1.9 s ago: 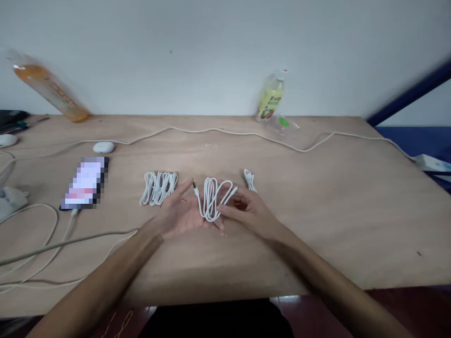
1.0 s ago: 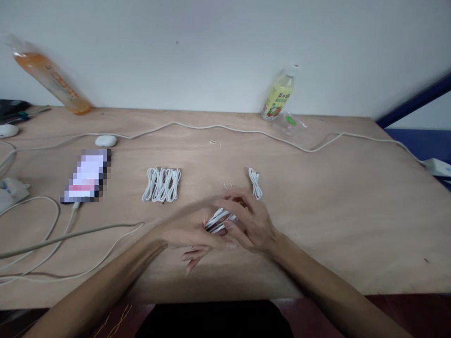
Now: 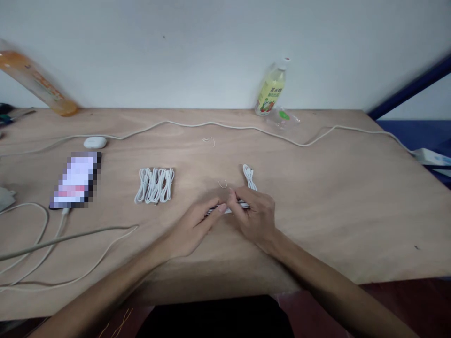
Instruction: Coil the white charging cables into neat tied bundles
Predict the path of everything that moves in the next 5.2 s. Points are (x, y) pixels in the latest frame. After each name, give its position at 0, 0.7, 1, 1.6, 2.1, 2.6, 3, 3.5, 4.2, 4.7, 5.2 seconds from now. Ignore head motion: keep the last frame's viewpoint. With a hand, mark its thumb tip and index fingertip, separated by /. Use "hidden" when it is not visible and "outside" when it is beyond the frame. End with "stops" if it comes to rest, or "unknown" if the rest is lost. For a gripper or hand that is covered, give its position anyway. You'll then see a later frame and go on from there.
coiled white charging cable: (227, 208) (226, 211) (225, 212) (220, 208) (223, 206) (219, 203) (222, 205) (225, 207) (226, 207) (224, 209) (222, 211)
left hand: (230, 206)/(224, 222) (227, 210)/(220, 225) (227, 214)/(222, 216) (225, 207)/(225, 222) (225, 209)/(220, 207) (221, 205)/(223, 214) (227, 210)/(227, 223) (227, 211)/(223, 208) (224, 206)/(220, 206) (225, 207)/(222, 221) (221, 202)/(224, 223)
right hand: (233, 190)/(234, 209) (227, 196)/(231, 217) (229, 190)/(237, 216) (230, 194)/(229, 213) (225, 188)/(237, 209) (223, 196)/(222, 207) (225, 194)/(229, 213) (225, 190)/(222, 205) (222, 189)/(235, 210) (221, 197)/(225, 208) (220, 202)/(225, 209)

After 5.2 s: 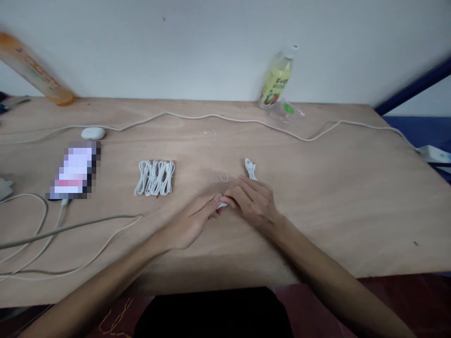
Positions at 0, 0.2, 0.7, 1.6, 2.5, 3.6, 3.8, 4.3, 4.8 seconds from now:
coiled white charging cable: (223, 205) (223, 204) (223, 189) (224, 200) (222, 200) (226, 200) stops
left hand: (222, 195)/(224, 217) (224, 196)/(224, 214) (220, 195)/(217, 204) (224, 198)/(224, 213) (224, 203)/(220, 207) (218, 197)/(222, 191) (218, 198)/(220, 197) (219, 198)/(216, 201) (223, 201)/(218, 204)
right hand: (220, 195)/(226, 203) (218, 196)/(224, 201) (223, 190)/(220, 189) (224, 188)/(224, 196) (222, 186)/(224, 201) (221, 182)/(238, 205) stops

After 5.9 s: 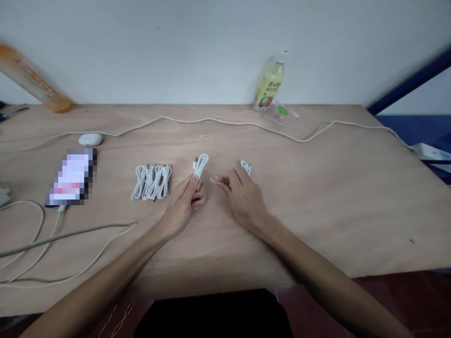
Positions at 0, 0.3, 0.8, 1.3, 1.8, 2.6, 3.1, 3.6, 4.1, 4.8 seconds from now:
coiled white charging cable: (198, 174) (205, 177) (214, 181) (218, 186) (220, 187) (217, 196) (213, 190) (213, 194) (210, 199) (207, 200)
thin white twist tie: (214, 181) (212, 183) (210, 186) (215, 192) (217, 194) (215, 192) (215, 191) (213, 191) (212, 195) (208, 196)
left hand: (205, 172)/(197, 193) (211, 177)/(203, 198) (219, 185)/(211, 206) (220, 190)/(211, 213) (223, 193)/(212, 217) (219, 195)/(219, 200) (219, 189)/(216, 192) (215, 185)/(220, 188) (216, 188)/(215, 176) (214, 183)/(217, 178)
right hand: (216, 180)/(218, 184) (216, 182)/(216, 189) (218, 184)/(215, 189) (215, 187)/(219, 170) (216, 186)/(222, 199) (209, 199)/(224, 207) (216, 192)/(215, 200) (219, 194)/(213, 200) (217, 195)/(215, 204) (216, 195)/(212, 201)

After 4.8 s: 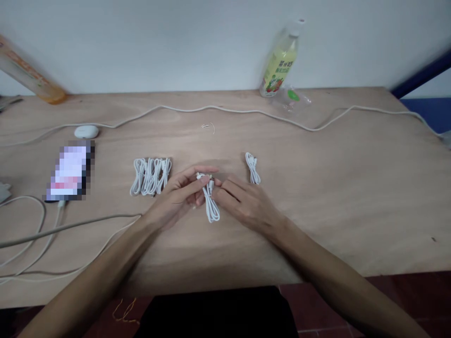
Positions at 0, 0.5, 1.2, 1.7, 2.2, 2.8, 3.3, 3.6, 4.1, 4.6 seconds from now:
coiled white charging cable: (209, 196) (209, 200) (214, 192) (209, 189) (206, 186) (206, 188) stops
thin white twist tie: (210, 192) hidden hidden hidden (219, 188) (219, 187) (216, 189) (217, 190) (218, 191) (219, 193)
left hand: (216, 178)/(220, 172) (219, 181)/(221, 172) (224, 187)/(222, 187) (218, 189)/(224, 189) (217, 186)/(221, 184) (215, 189)/(220, 184) (212, 189)/(218, 185) (215, 190)/(217, 180) (218, 191)/(218, 181) (218, 192)/(215, 189)
right hand: (218, 191)/(214, 197) (215, 195)/(214, 204) (220, 189)/(215, 195) (223, 190)/(219, 196) (221, 190)/(219, 189) (221, 189)/(218, 189) (217, 184)/(211, 201) (217, 186)/(214, 201) (216, 188)/(213, 193) (216, 189)/(215, 198)

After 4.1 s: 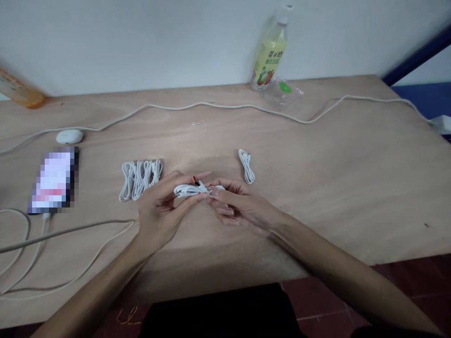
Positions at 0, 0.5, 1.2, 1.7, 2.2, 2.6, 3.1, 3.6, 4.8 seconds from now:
coiled white charging cable: (201, 191) (198, 192) (197, 193) (197, 193) (198, 187) (207, 194) (206, 194) (207, 191) (207, 204)
left hand: (210, 193)/(209, 183) (210, 194)/(207, 190) (210, 197)/(202, 187) (213, 194)/(208, 193) (209, 194)/(202, 174) (207, 198)/(215, 192) (209, 197)/(210, 198) (211, 192)/(206, 191) (213, 202)/(206, 195)
right hand: (207, 190)/(205, 194) (206, 191)/(208, 199) (210, 195)/(205, 200) (205, 194)/(207, 203) (207, 187)/(210, 196) (209, 191)/(213, 198) (208, 191)/(212, 200) (209, 188)/(212, 202) (213, 202)/(202, 209)

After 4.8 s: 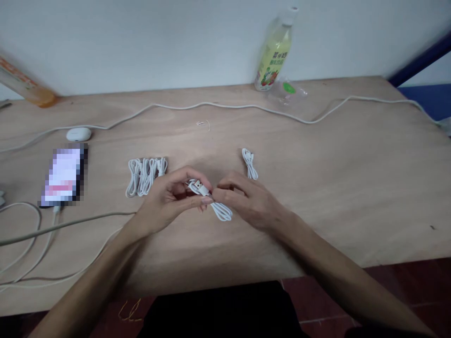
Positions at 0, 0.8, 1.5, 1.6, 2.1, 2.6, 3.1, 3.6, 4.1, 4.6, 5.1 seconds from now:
coiled white charging cable: (211, 200) (210, 189) (208, 179) (208, 179) (211, 183) (209, 183) (210, 184) (208, 184) (208, 184) (212, 194) (208, 184)
left hand: (217, 198)/(210, 192) (214, 191)/(217, 185) (213, 180)/(214, 174) (214, 181)/(213, 174) (217, 186)/(211, 177) (220, 187)/(213, 180) (218, 188)/(212, 181) (216, 189)/(214, 181) (214, 189)/(215, 181) (204, 195)/(221, 187) (217, 183)/(205, 179)
right hand: (217, 198)/(206, 206) (221, 181)/(216, 190) (221, 180)/(212, 185) (221, 181)/(212, 185) (221, 180)/(217, 189) (225, 181)/(211, 184) (219, 180)/(215, 188) (218, 184)/(211, 189) (218, 183)/(211, 189) (216, 181)/(219, 196) (220, 172)/(216, 198)

